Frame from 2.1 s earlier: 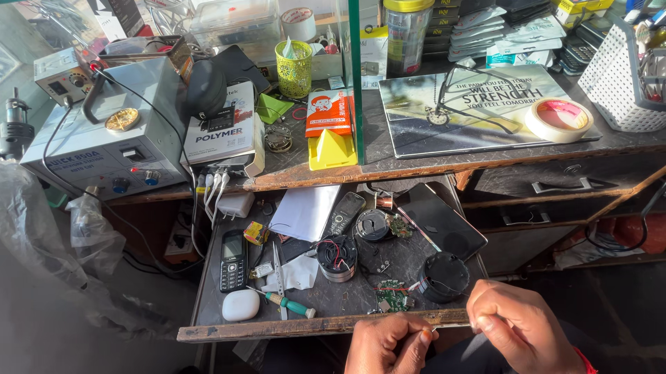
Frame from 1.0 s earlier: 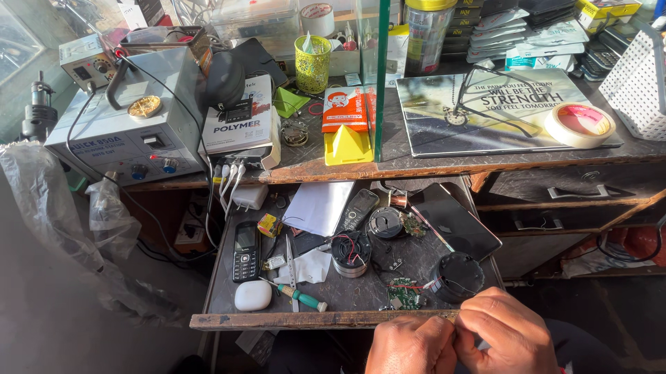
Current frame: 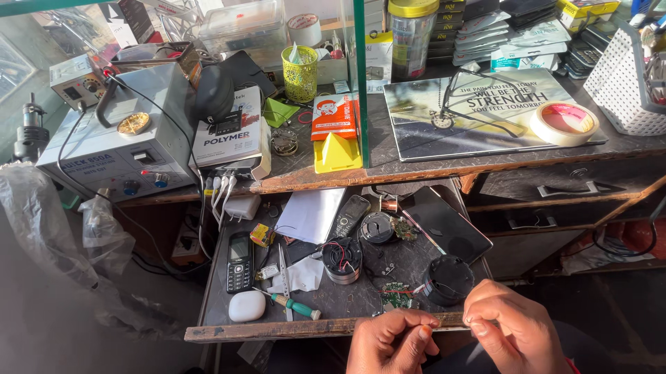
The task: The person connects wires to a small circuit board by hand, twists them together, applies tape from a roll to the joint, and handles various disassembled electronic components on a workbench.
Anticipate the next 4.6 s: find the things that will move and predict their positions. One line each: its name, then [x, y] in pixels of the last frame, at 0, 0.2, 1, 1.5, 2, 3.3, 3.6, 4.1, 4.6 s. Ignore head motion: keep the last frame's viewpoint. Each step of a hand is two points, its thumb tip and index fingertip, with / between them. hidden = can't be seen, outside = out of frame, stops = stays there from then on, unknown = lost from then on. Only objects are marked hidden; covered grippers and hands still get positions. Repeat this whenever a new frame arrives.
long thin black wire: [450, 328] [442, 330] hidden hidden hidden [472, 349] [467, 351] [470, 354] [475, 335]
left hand: [427, 326]/[433, 325] [425, 329]/[428, 318] [437, 345]/[432, 346] [444, 342]/[442, 338] [303, 289]/[293, 273] [469, 346]/[455, 342] [467, 341]/[449, 341] [470, 345]/[451, 345] [462, 351]/[458, 330]
right hand: [473, 320]/[475, 323] [461, 331]/[465, 325] [483, 337]/[463, 322] [484, 336]/[477, 313] [477, 332]/[464, 304] [481, 349]/[490, 332] [477, 352]/[485, 337] [493, 367]/[490, 349] [495, 330]/[490, 324]

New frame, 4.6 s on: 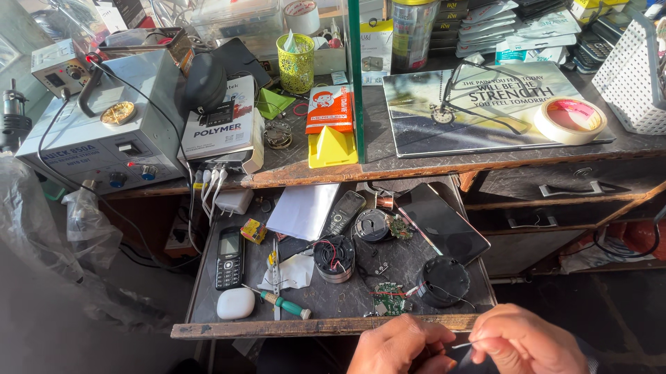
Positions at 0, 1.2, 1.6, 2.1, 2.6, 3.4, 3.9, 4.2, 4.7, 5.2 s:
round red and green circuit board: [400, 226] [400, 226] [400, 226] [400, 226] [406, 227] [454, 326] [487, 300] [440, 259] [398, 266] [398, 266]
long thin black wire: [460, 345] [442, 340] [347, 296] [220, 281] [239, 297] [202, 294] [198, 278] [205, 286] [192, 287] [329, 344]
left hand: [446, 361]/[443, 339] [434, 351]/[433, 335] [328, 302]/[323, 294] [377, 245]/[361, 234] [420, 211]/[413, 215] [461, 369]/outside [380, 324]/[373, 354] [351, 313]/[352, 344] [344, 316]/[346, 348] [259, 337]/[277, 360]
right hand: [481, 341]/[476, 333] [454, 347]/[452, 330] [451, 337]/[450, 332] [464, 326]/[459, 314] [490, 324]/[487, 311] [499, 346]/[437, 293] [537, 304]/[461, 288] [427, 287]/[425, 238] [387, 251]/[386, 219] [406, 321]/[390, 309]

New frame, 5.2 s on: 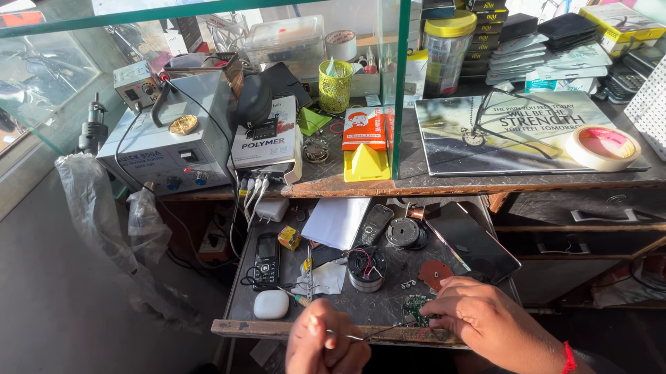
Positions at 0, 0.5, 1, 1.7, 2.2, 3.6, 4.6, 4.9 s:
long thin black wire: [369, 335] [296, 272] [286, 285] [360, 329] [304, 281] [304, 275] [306, 271] [308, 265]
left hand: [309, 320]/[323, 343] outside [212, 328]/[237, 350] [302, 279]/[319, 285] [363, 313]/[367, 319] [395, 320]/[395, 312] [429, 328]/[428, 315] [360, 288]/[361, 283]
right hand: [442, 322]/[427, 309] [408, 336]/[398, 320] [302, 283]/[291, 239] [412, 353]/[410, 369] [411, 346]/[408, 321] [488, 293]/[492, 284] [442, 346]/[459, 362] outside

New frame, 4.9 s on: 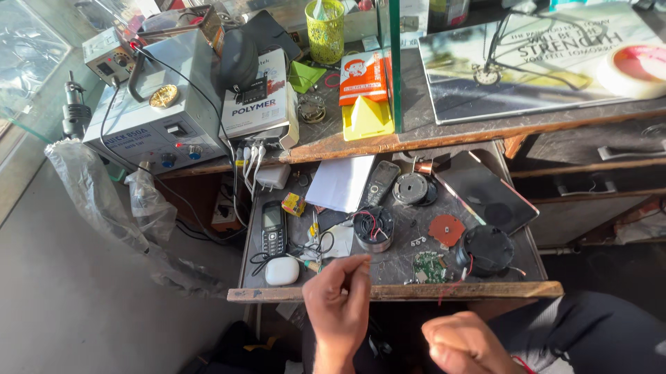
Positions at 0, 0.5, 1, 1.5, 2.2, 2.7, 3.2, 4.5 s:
short thin wire piece: hidden hidden [450, 340] [452, 320] [451, 308] [453, 304] [453, 291] [444, 316]
left hand: [359, 269]/[360, 264] [345, 255]/[332, 233] [445, 347]/[448, 324] [449, 323]/[440, 317] [442, 301]/[443, 302] [447, 298]/[445, 302] [438, 301]/[433, 304] [376, 283]/[375, 291]
right hand: [439, 356]/[463, 363] [468, 357]/[479, 360] [467, 357]/[459, 361] [463, 332]/[461, 339] [466, 316]/[450, 309] [462, 318]/[439, 313] [464, 294]/[455, 292] [460, 327]/[474, 342]

